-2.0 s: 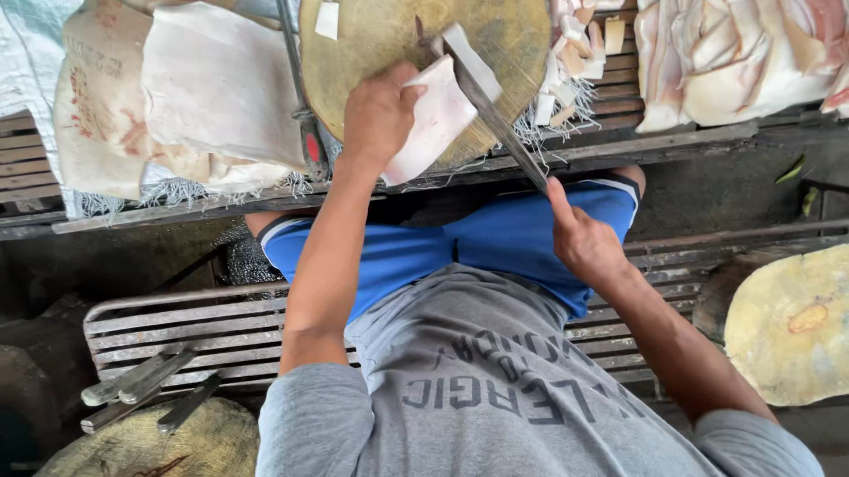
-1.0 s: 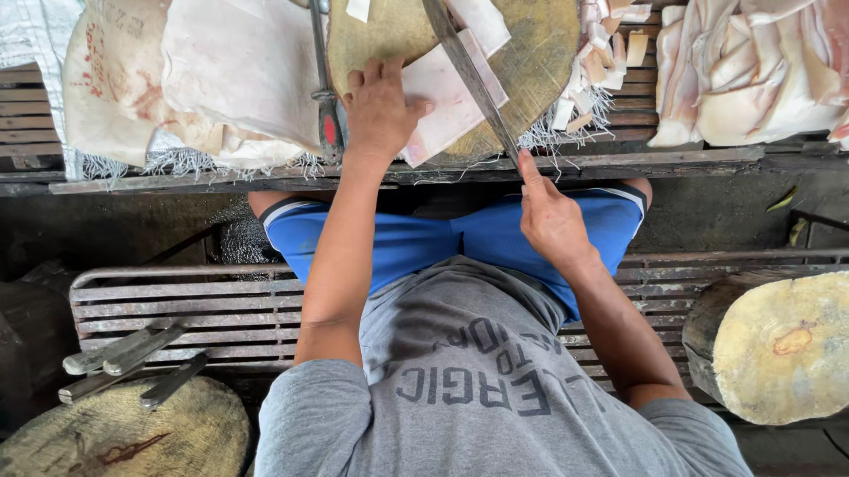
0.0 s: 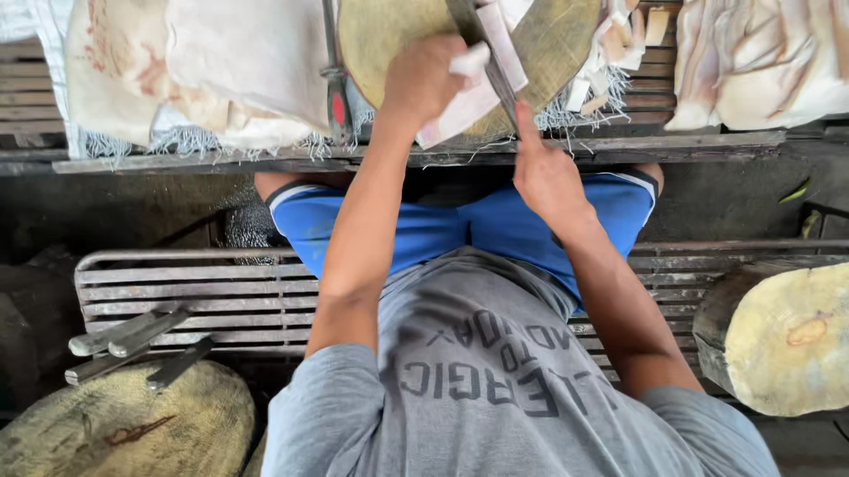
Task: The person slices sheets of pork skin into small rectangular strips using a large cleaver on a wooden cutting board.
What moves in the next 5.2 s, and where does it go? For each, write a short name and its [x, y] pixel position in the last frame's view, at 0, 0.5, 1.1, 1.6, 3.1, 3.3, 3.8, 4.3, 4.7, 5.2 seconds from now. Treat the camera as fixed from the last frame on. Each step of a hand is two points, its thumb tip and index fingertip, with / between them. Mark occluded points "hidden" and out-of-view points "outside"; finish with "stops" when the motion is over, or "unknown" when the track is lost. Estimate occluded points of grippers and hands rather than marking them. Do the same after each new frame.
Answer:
large steel cleaver: [488, 64] [475, 65] [618, 90] [533, 86] [467, 60] [481, 83] [443, 96] [450, 107] [453, 89] [478, 86]
pale pink pork skin slab: [459, 101] [504, 149] [462, 131] [448, 111] [473, 136] [440, 111] [425, 110] [439, 127] [452, 118] [464, 120]
left hand: [465, 80]/[458, 58] [480, 146]/[490, 127] [448, 111]/[444, 97] [445, 92]/[428, 71] [466, 127]/[458, 113] [434, 95]/[416, 78] [389, 89]/[374, 80] [400, 90]/[384, 82] [455, 102]/[446, 85] [458, 111]/[453, 91]
right hand: [520, 150]/[528, 99] [516, 158]/[520, 111] [577, 194]/[608, 156] [562, 210]/[579, 168] [507, 159]/[514, 108] [521, 177]/[528, 131] [514, 194]/[512, 146] [513, 196]/[509, 150] [509, 179]/[508, 133] [523, 175]/[527, 125]

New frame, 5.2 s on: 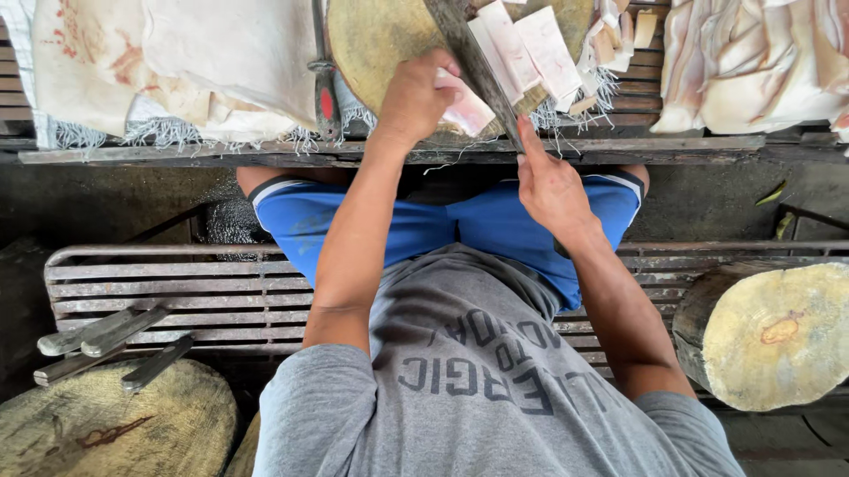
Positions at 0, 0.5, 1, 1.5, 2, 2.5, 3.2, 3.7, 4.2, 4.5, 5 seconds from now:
large steel cleaver: [480, 69] [502, 71] [517, 68] [489, 72] [492, 71] [625, 67] [475, 73] [503, 75] [596, 74] [477, 74] [542, 59]
left hand: [459, 94]/[454, 73] [447, 99]/[440, 84] [452, 96]/[441, 73] [444, 141]/[430, 108] [442, 143]/[428, 109] [443, 137]/[433, 107] [445, 129]/[432, 103] [453, 125]/[437, 98] [458, 129]/[432, 94] [458, 134]/[450, 101] [485, 2]/outside
right hand: [523, 164]/[530, 112] [549, 189]/[562, 145] [554, 191]/[566, 145] [543, 189]/[547, 144] [553, 195]/[566, 155] [572, 192]/[601, 155] [535, 194]/[539, 153] [543, 194]/[549, 157] [560, 198]/[584, 161] [544, 193]/[546, 148] [569, 200]/[588, 155]

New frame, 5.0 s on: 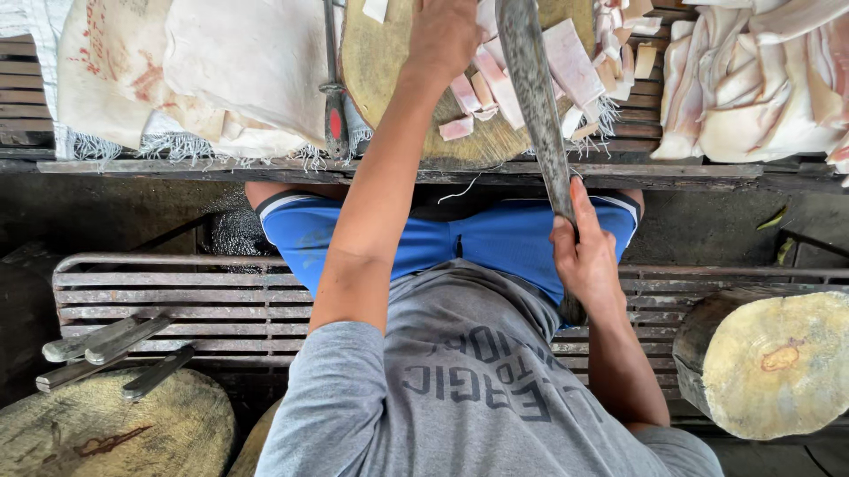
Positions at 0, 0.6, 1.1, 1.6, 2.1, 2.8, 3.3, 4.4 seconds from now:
large steel cleaver: [535, 86] [480, 132] [494, 84] [608, 95] [603, 101] [509, 96] [531, 103] [595, 87]
whitish pork skin strip: [486, 17] [427, 31] [460, 115] [457, 118] [450, 117] [452, 116] [447, 123] hidden
left hand: [482, 27]/[473, 1] [406, 34]/[402, 23] [446, 153]/[432, 106] [444, 150]/[432, 118] [447, 152]/[432, 111] [445, 146]/[436, 119] [442, 151]/[421, 117] [519, 29]/[529, 4]
right hand: [562, 223]/[580, 179] [536, 238]/[537, 197] [530, 195]/[540, 152] [564, 209]/[593, 178] [578, 217]/[611, 184] [536, 216]/[552, 178] [536, 221]/[554, 186] [585, 200]/[613, 158]

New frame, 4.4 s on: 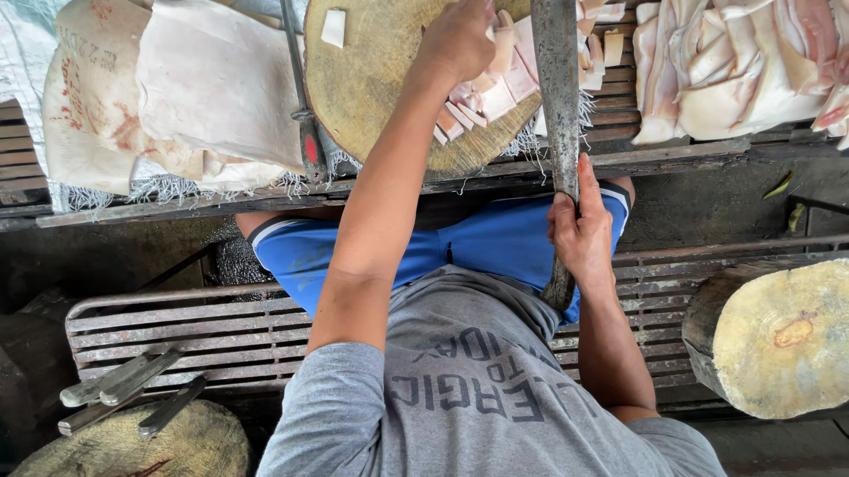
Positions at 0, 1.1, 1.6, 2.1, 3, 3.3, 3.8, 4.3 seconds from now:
large steel cleaver: [558, 86] [472, 93] [454, 103] [542, 98] [473, 103] [475, 124] [564, 91] [567, 90]
pale pink pork skin strip: [495, 98] [429, 125] [426, 126] [427, 129] [428, 135] [435, 129] hidden hidden
left hand: [480, 37]/[487, 10] [416, 164]/[400, 127] [409, 160]/[400, 130] [417, 162]/[406, 133] [430, 152]/[412, 131] [438, 161]/[411, 128] [465, 67]/[475, 45] [512, 32]/[506, 17]
right hand: [564, 199]/[586, 155] [519, 200]/[524, 157] [525, 221]/[517, 178] [533, 216]/[550, 176] [535, 227]/[540, 185] [522, 230]/[530, 195] [564, 203]/[586, 155] [564, 198]/[588, 155]

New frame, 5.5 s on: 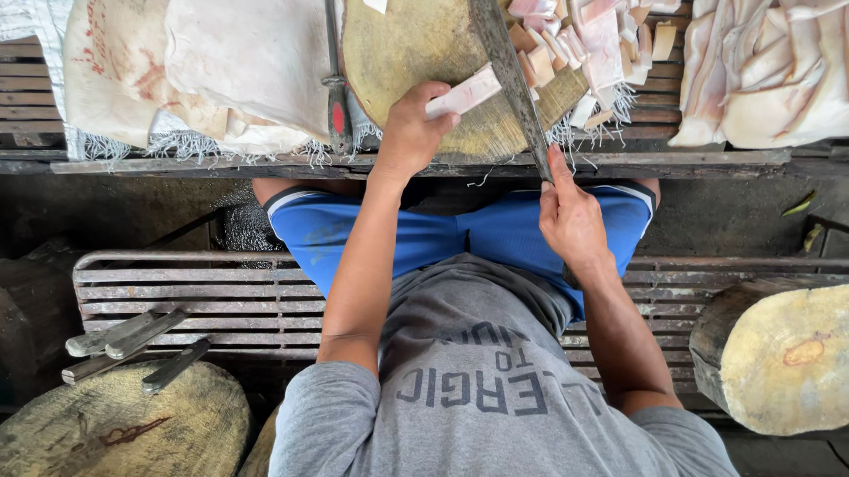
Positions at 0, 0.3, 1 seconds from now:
large steel cleaver: [511, 77] [544, 74] [606, 90]
left hand: [455, 117]/[445, 89] [445, 132]/[443, 94] [449, 129]/[440, 90]
right hand: [548, 190]/[558, 145] [569, 200]/[592, 161] [582, 214]/[614, 179]

